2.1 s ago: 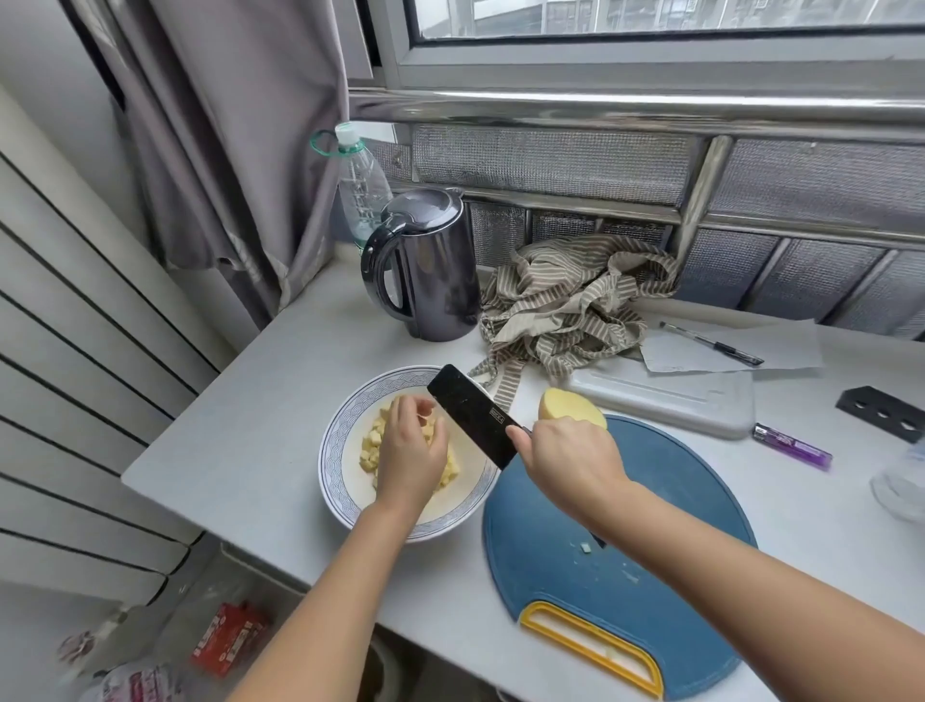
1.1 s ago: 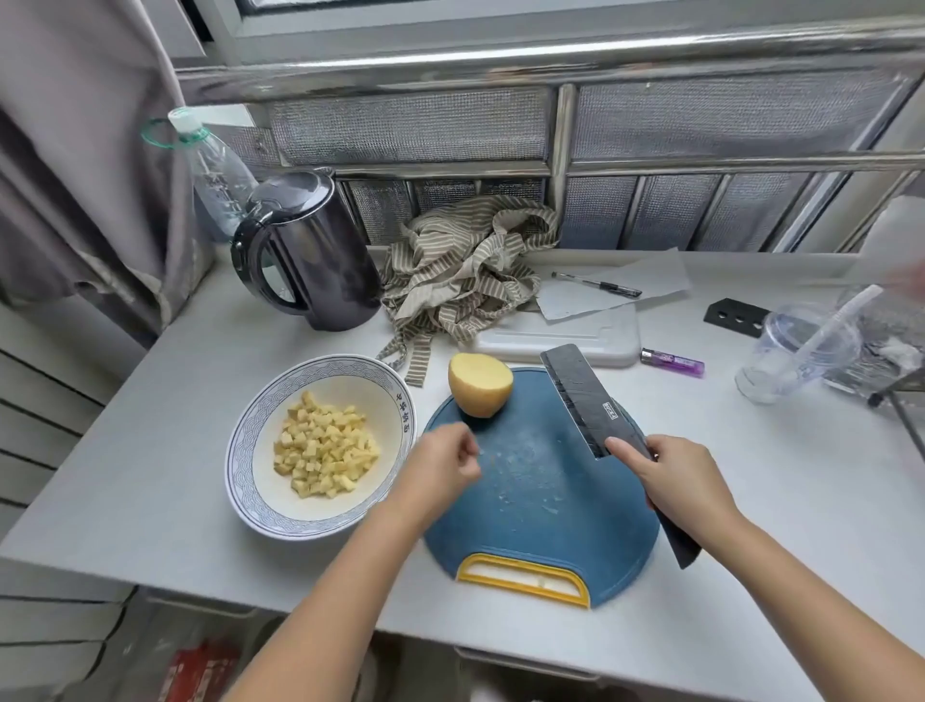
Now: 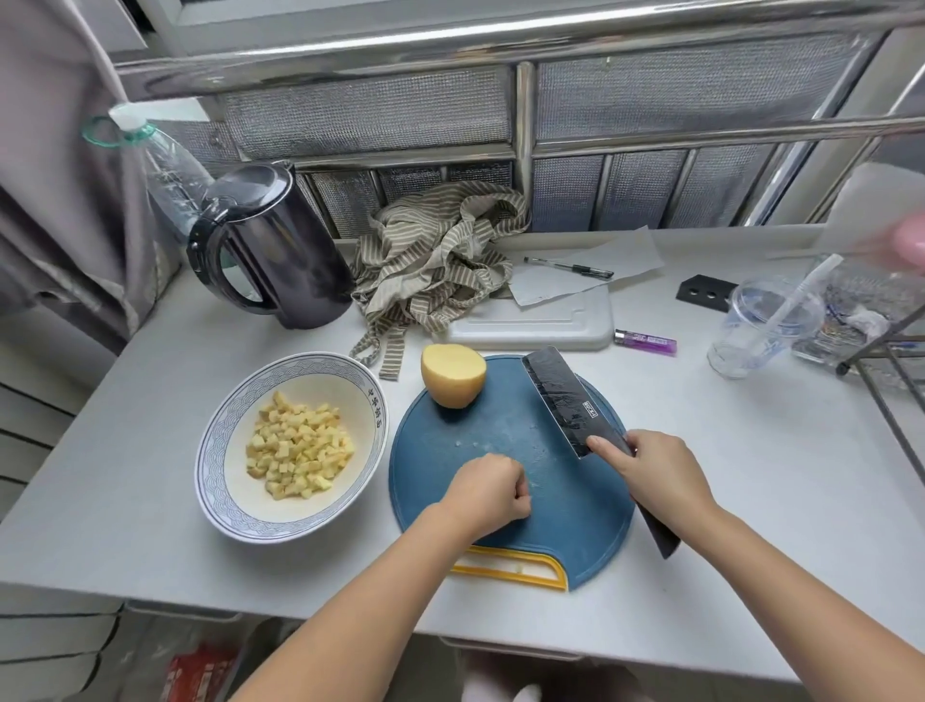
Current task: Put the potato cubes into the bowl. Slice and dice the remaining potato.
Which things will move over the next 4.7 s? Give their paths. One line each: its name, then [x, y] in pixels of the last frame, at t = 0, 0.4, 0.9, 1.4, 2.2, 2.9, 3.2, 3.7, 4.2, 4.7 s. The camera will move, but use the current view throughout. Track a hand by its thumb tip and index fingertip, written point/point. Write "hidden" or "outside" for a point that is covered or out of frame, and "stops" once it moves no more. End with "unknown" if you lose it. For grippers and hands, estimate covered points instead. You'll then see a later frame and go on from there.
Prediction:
black kitchen knife: [597, 436] [572, 414] [579, 419] [579, 426] [610, 450] [535, 460] [538, 464] [558, 468] [567, 471] [569, 482]
potato half: [454, 375] [454, 375] [454, 375] [454, 375] [473, 380] [497, 432] [504, 426] [505, 428] [508, 431] [510, 434]
left hand: [520, 492]/[518, 499] [337, 409]/[331, 421] [316, 414]/[326, 377] [383, 376]/[368, 353] [490, 415]/[459, 349] [492, 408]/[472, 387] [508, 402]/[489, 390] [500, 402]/[490, 395] [496, 403]/[484, 401] [503, 401]/[489, 405]
right hand: [590, 434]/[630, 473] [571, 415]/[600, 450] [579, 423]/[602, 446] [581, 428]/[601, 451] [610, 466]/[617, 468] [542, 471]/[525, 448] [548, 471]/[529, 474] [564, 464]/[584, 498] [580, 483]/[599, 526] [584, 495]/[602, 532]

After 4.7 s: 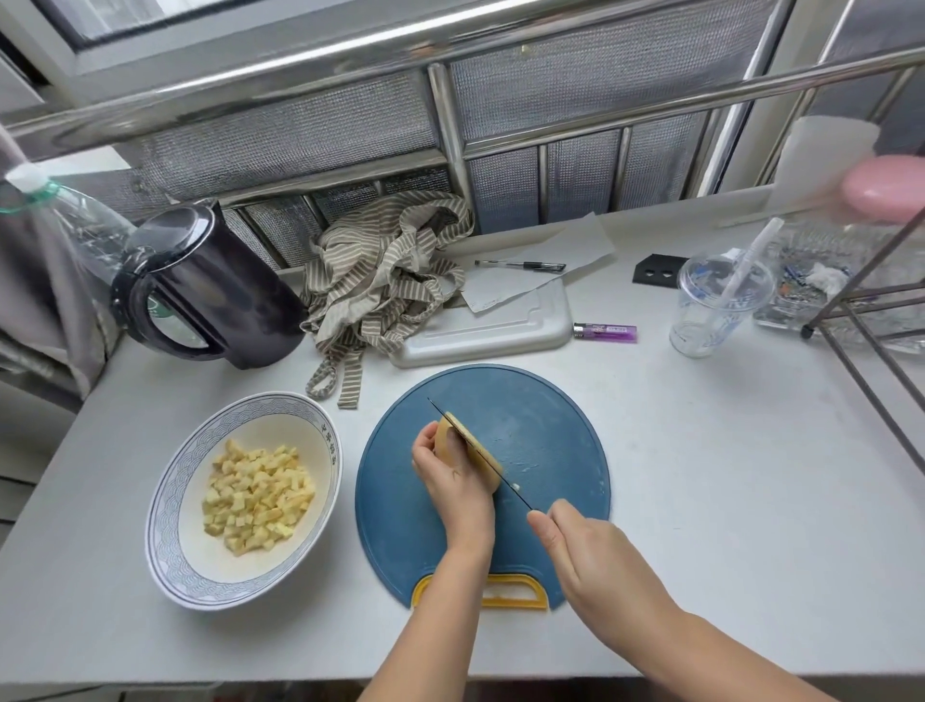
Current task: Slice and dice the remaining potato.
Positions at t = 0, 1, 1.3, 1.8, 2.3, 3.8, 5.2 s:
black kitchen knife: [523, 501] [514, 482] [495, 479] [484, 464] [483, 449] [517, 485] [481, 456]
left hand: [452, 420]/[444, 424] [453, 417]/[443, 423] [439, 416]/[439, 424] stops
right hand: [538, 515]/[565, 550] [522, 474]/[551, 532] [499, 480]/[527, 534] [488, 463]/[522, 513] [486, 445]/[523, 491] [519, 485]/[556, 530] [484, 458]/[504, 503]

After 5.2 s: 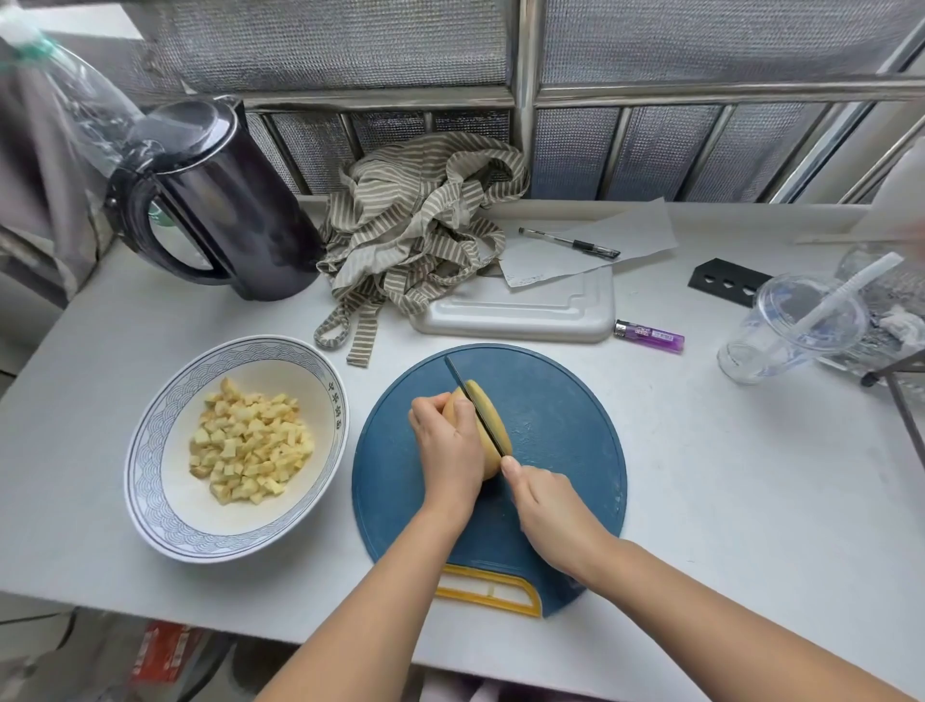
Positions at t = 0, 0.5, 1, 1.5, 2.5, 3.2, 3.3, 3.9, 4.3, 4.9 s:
black kitchen knife: [500, 453] [500, 451] [500, 448] [510, 445] [532, 467] [531, 474] [532, 474] [549, 467] [539, 459] [514, 453]
potato half: [474, 433] [474, 432] [475, 434] [470, 445] [482, 426] [487, 428] [486, 427] [493, 415] [488, 413] [477, 421]
round potato slice: [490, 415] [490, 415] [490, 411] [531, 409] stops
left hand: [457, 397]/[452, 402] [455, 392]/[449, 400] [453, 391]/[450, 398] [451, 408]/[453, 407] [468, 390]/[467, 393] [482, 391]/[485, 401] [484, 387]/[485, 401] [484, 391]/[477, 393] [485, 389]/[468, 392] [471, 391]/[465, 396]
right hand: [503, 455]/[516, 507] [504, 450]/[521, 500] [503, 445]/[517, 495] [521, 433]/[531, 483] [547, 469]/[567, 530] [545, 484]/[562, 536] [545, 484]/[559, 535] [560, 456]/[579, 520] [551, 447]/[564, 507] [523, 442]/[527, 505]

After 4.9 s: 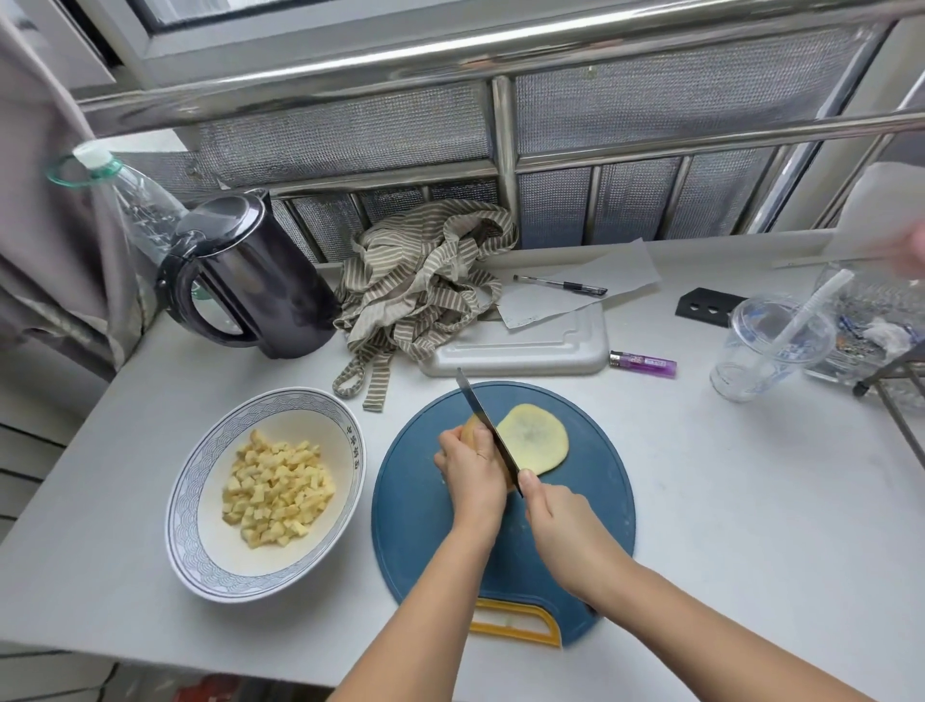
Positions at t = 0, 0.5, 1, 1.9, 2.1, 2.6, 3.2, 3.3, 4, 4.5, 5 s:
black kitchen knife: [516, 476] [504, 470] [507, 472] [518, 475] [516, 469] [514, 458] [522, 478] [516, 476] [513, 474] [518, 495] [503, 479]
left hand: [476, 424]/[472, 430] [467, 420]/[470, 450] [476, 415]/[476, 448] [466, 411]/[468, 427] [469, 412]/[469, 427] [480, 411]/[474, 425] [478, 417]/[475, 431] [475, 418]/[472, 432] [464, 414]/[465, 427] [463, 417]/[465, 433] [456, 417]/[462, 431]
right hand: [524, 465]/[532, 525] [508, 471]/[505, 526] [506, 475]/[504, 529] [525, 468]/[544, 526] [522, 456]/[537, 511] [515, 444]/[527, 494] [528, 472]/[545, 527] [523, 476]/[541, 530] [516, 474]/[534, 524] [524, 498]/[545, 545] [506, 480]/[523, 527]

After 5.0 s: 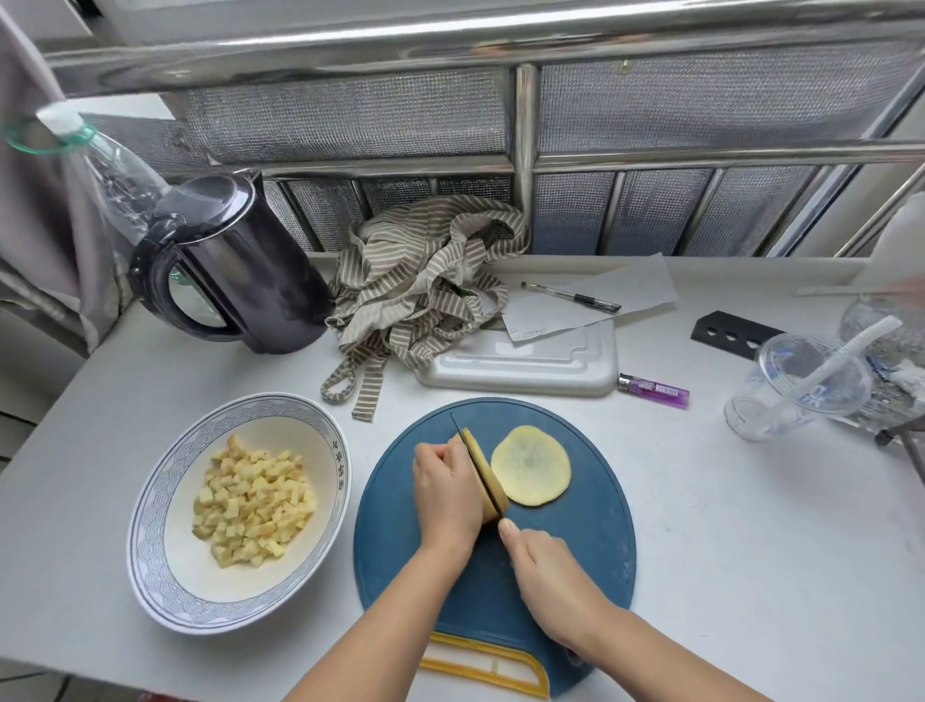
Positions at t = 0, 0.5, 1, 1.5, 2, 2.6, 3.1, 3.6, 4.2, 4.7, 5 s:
black kitchen knife: [499, 514] [502, 510] [509, 506] [512, 504] [508, 508] [510, 526] [513, 528] [507, 542] [512, 530] [532, 526] [526, 518]
potato half: [473, 479] [478, 478] [481, 477] [481, 484] [476, 477] [475, 472] [477, 472] [474, 480] [473, 477] [482, 466] [481, 463]
round potato slice: [486, 469] [496, 468] [517, 465] [533, 475] stops
left hand: [452, 440]/[457, 455] [459, 441]/[462, 456] [470, 431]/[469, 446] [485, 453]/[475, 451] [482, 456]/[470, 443] [462, 444]/[465, 446] [464, 445]/[468, 448] [462, 445]/[468, 449] [462, 445]/[464, 452] [479, 442]/[467, 446] [478, 444]/[467, 445]
right hand: [502, 516]/[518, 569] [504, 507]/[518, 556] [516, 496]/[525, 549] [521, 491]/[524, 546] [517, 489]/[521, 546] [523, 515]/[529, 590] [520, 531]/[531, 600] [511, 540]/[521, 607] [524, 527]/[538, 601] [541, 515]/[550, 581] [539, 505]/[547, 573]

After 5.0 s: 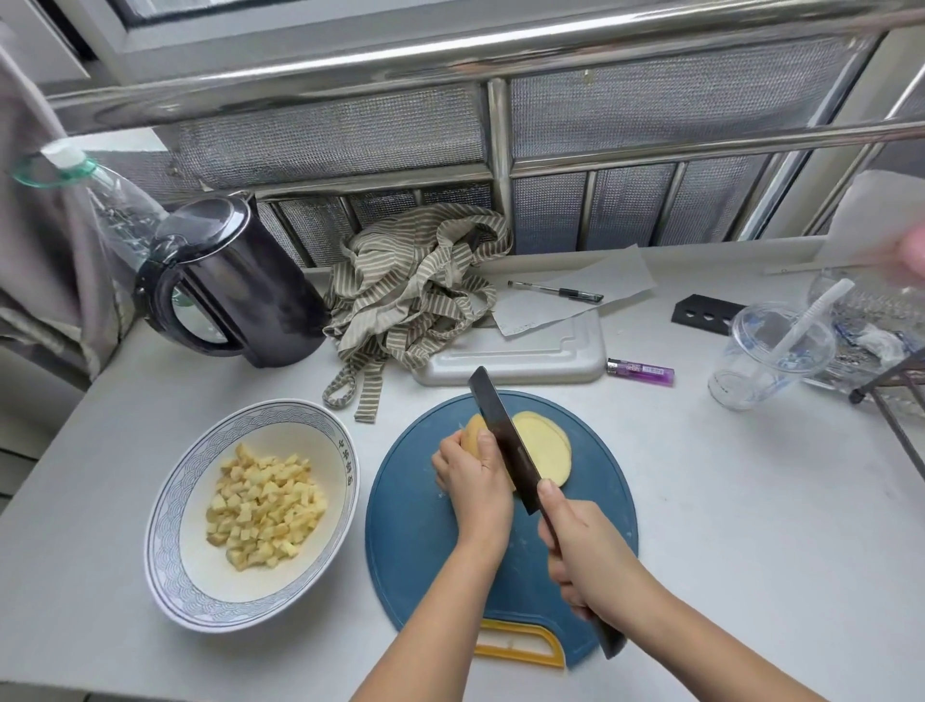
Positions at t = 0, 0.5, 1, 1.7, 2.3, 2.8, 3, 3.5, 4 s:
black kitchen knife: [529, 489] [527, 483] [510, 469] [530, 508] [504, 474] [522, 524] [518, 521] [502, 495] [489, 492]
potato half: [483, 449] [485, 446] [478, 449] [484, 450] [475, 449] [476, 449] [472, 453] [473, 453] [466, 458]
left hand: [478, 430]/[468, 434] [482, 428]/[466, 433] [477, 429]/[465, 435] [482, 426]/[462, 435] [475, 432]/[461, 442] [470, 427]/[460, 437] [468, 432]/[459, 440] [469, 433]/[453, 443] [460, 436]/[454, 449]
right hand: [540, 476]/[553, 537] [537, 469]/[548, 528] [515, 452]/[526, 509] [541, 499]/[557, 557] [508, 474]/[506, 528] [528, 515]/[542, 576] [525, 518]/[540, 578] [504, 486]/[508, 543] [493, 485]/[500, 536]

